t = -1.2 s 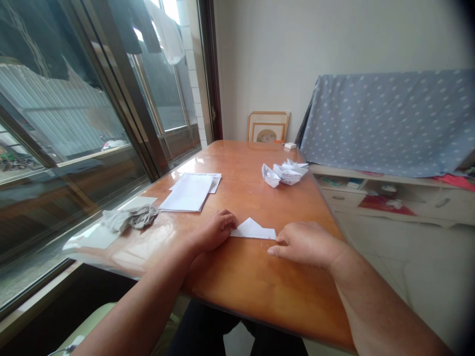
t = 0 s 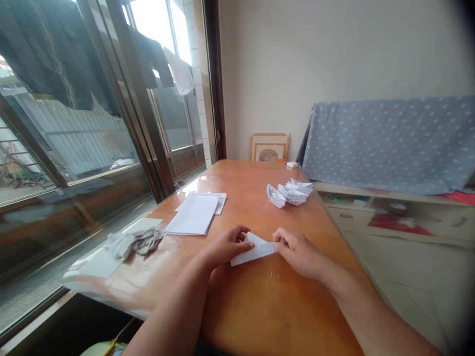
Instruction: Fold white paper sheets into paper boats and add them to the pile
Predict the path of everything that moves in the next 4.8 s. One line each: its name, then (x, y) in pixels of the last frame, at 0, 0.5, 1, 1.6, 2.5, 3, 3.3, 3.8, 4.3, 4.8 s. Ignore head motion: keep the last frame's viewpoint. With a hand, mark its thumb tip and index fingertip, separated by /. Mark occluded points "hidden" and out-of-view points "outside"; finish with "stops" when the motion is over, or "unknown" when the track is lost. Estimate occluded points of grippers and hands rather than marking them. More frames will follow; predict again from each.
folded white paper: (254, 250) (252, 237) (259, 237) (258, 229) (260, 229) (260, 228) (259, 228) (259, 228) (260, 228) (263, 235)
left hand: (255, 245)/(252, 234) (252, 232)/(251, 225) (256, 232)/(254, 233) (253, 228)/(248, 232) (254, 229)/(254, 233) (246, 221)/(252, 233) (246, 220)/(251, 232) (245, 221)/(252, 231) (245, 221)/(253, 232) (248, 224)/(260, 230)
right hand: (279, 244)/(279, 247) (276, 230)/(277, 224) (269, 232)/(266, 241) (272, 230)/(271, 234) (270, 233)/(270, 239) (270, 233)/(270, 238) (266, 237)/(267, 241) (269, 236)/(268, 239) (269, 236)/(265, 237) (263, 243)/(252, 240)

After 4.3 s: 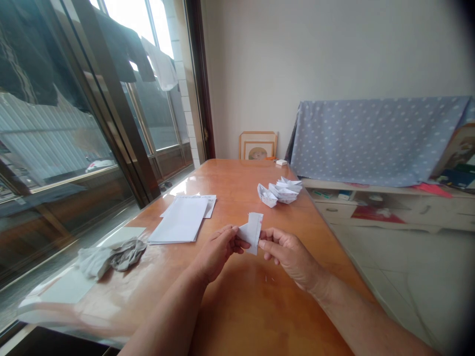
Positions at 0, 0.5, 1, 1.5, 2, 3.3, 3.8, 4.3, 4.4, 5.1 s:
folded white paper: (252, 232) (256, 241) (254, 244) (256, 245) (259, 242) (256, 240) (258, 244) (260, 248) (261, 248) (265, 252)
left hand: (236, 227)/(245, 237) (240, 230)/(253, 235) (243, 232)/(255, 234) (246, 247)/(254, 230) (253, 246)/(262, 229) (254, 245)/(247, 228) (251, 246)/(251, 246) (255, 247)/(257, 247) (255, 247)/(257, 249) (259, 248)/(259, 249)
right hand: (262, 241)/(258, 242) (256, 250)/(244, 246) (256, 249)/(249, 243) (259, 246)/(254, 249) (255, 252)/(248, 247) (262, 241)/(263, 250) (261, 243)/(260, 243) (261, 240)/(260, 245) (262, 239)/(262, 246) (263, 243)/(264, 246)

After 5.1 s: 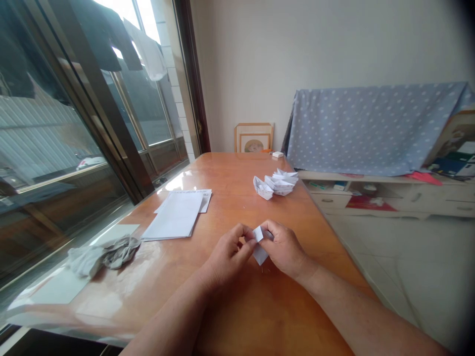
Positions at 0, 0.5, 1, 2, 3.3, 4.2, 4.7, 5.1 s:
folded white paper: (260, 245) (255, 242) (247, 222) (248, 233) (251, 244) (250, 246) (249, 229) (256, 240)
left hand: (254, 241)/(254, 242) (252, 236)/(254, 237) (242, 231)/(242, 233) (239, 239)/(238, 240) (249, 241)/(246, 237) (245, 242)/(252, 240) (248, 238)/(247, 237) (250, 239)/(250, 242)
right hand: (258, 236)/(260, 238) (259, 234)/(258, 237) (269, 217)/(259, 224) (266, 226)/(256, 223) (260, 243)/(259, 244) (259, 242)/(257, 245) (259, 243)/(254, 246) (262, 234)/(258, 232)

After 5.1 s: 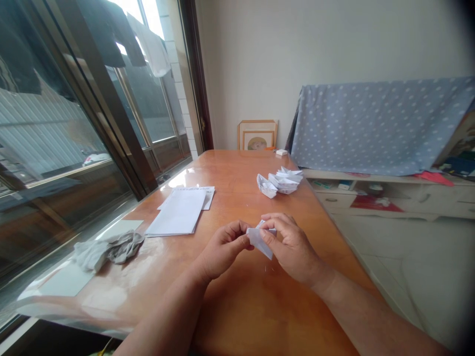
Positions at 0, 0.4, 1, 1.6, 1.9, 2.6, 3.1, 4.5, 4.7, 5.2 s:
folded white paper: (260, 238) (261, 247) (262, 245) (260, 239) (259, 236) (262, 226) (261, 232) (251, 240) (248, 243) (248, 242)
left hand: (254, 237)/(254, 240) (253, 234)/(253, 243) (253, 232)/(251, 242) (249, 227)/(245, 227) (251, 228)/(246, 230) (253, 231)/(251, 235) (250, 231)/(249, 231) (248, 231)/(245, 230) (246, 229)/(244, 230) (245, 226)/(242, 227)
right hand: (266, 232)/(262, 231) (262, 233)/(261, 241) (265, 232)/(263, 240) (265, 230)/(263, 235) (265, 230)/(264, 232) (278, 211)/(269, 214) (256, 237)/(254, 219) (266, 246)/(264, 241) (265, 244)/(267, 245) (263, 237)/(263, 241)

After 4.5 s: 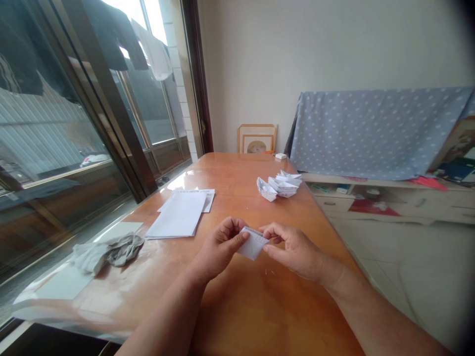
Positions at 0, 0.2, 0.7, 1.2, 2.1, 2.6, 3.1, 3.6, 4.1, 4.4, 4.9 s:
folded white paper: (252, 243) (249, 245) (249, 245) (250, 247) (252, 265) (248, 264) (248, 265) (249, 265) (248, 264) (249, 264) (257, 266)
left hand: (249, 233)/(247, 233) (247, 231)/(245, 232) (246, 229)/(243, 229) (247, 229)/(244, 230) (248, 245)/(249, 237) (235, 243)/(238, 240) (237, 257)/(234, 255) (235, 259)/(235, 257) (235, 259)/(235, 257) (234, 259)/(235, 256) (254, 272)/(259, 272)
right hand: (267, 248)/(265, 244) (265, 247)/(267, 248) (264, 240)/(263, 244) (262, 241)/(262, 250) (261, 255)/(260, 252) (255, 264)/(254, 265) (255, 264)/(254, 266) (252, 271)/(253, 268) (250, 283)/(253, 268) (251, 284)/(253, 270) (261, 257)/(254, 262)

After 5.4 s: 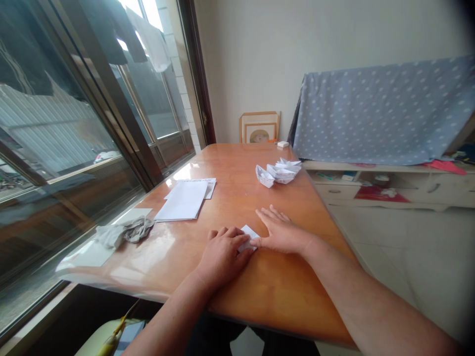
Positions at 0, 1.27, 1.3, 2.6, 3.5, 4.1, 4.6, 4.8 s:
left hand: (251, 250)/(254, 244) (240, 244)/(245, 240) (235, 242)/(241, 237) (233, 243)/(241, 241) (246, 248)/(248, 249) (248, 252)/(251, 250) (248, 253)/(249, 254) (247, 253)/(248, 255)
right hand: (253, 242)/(258, 211) (250, 238)/(247, 239) (250, 238)/(247, 239) (247, 242)/(249, 242) (249, 238)/(248, 242) (250, 237)/(247, 240) (250, 236)/(247, 234) (248, 235)/(247, 232)

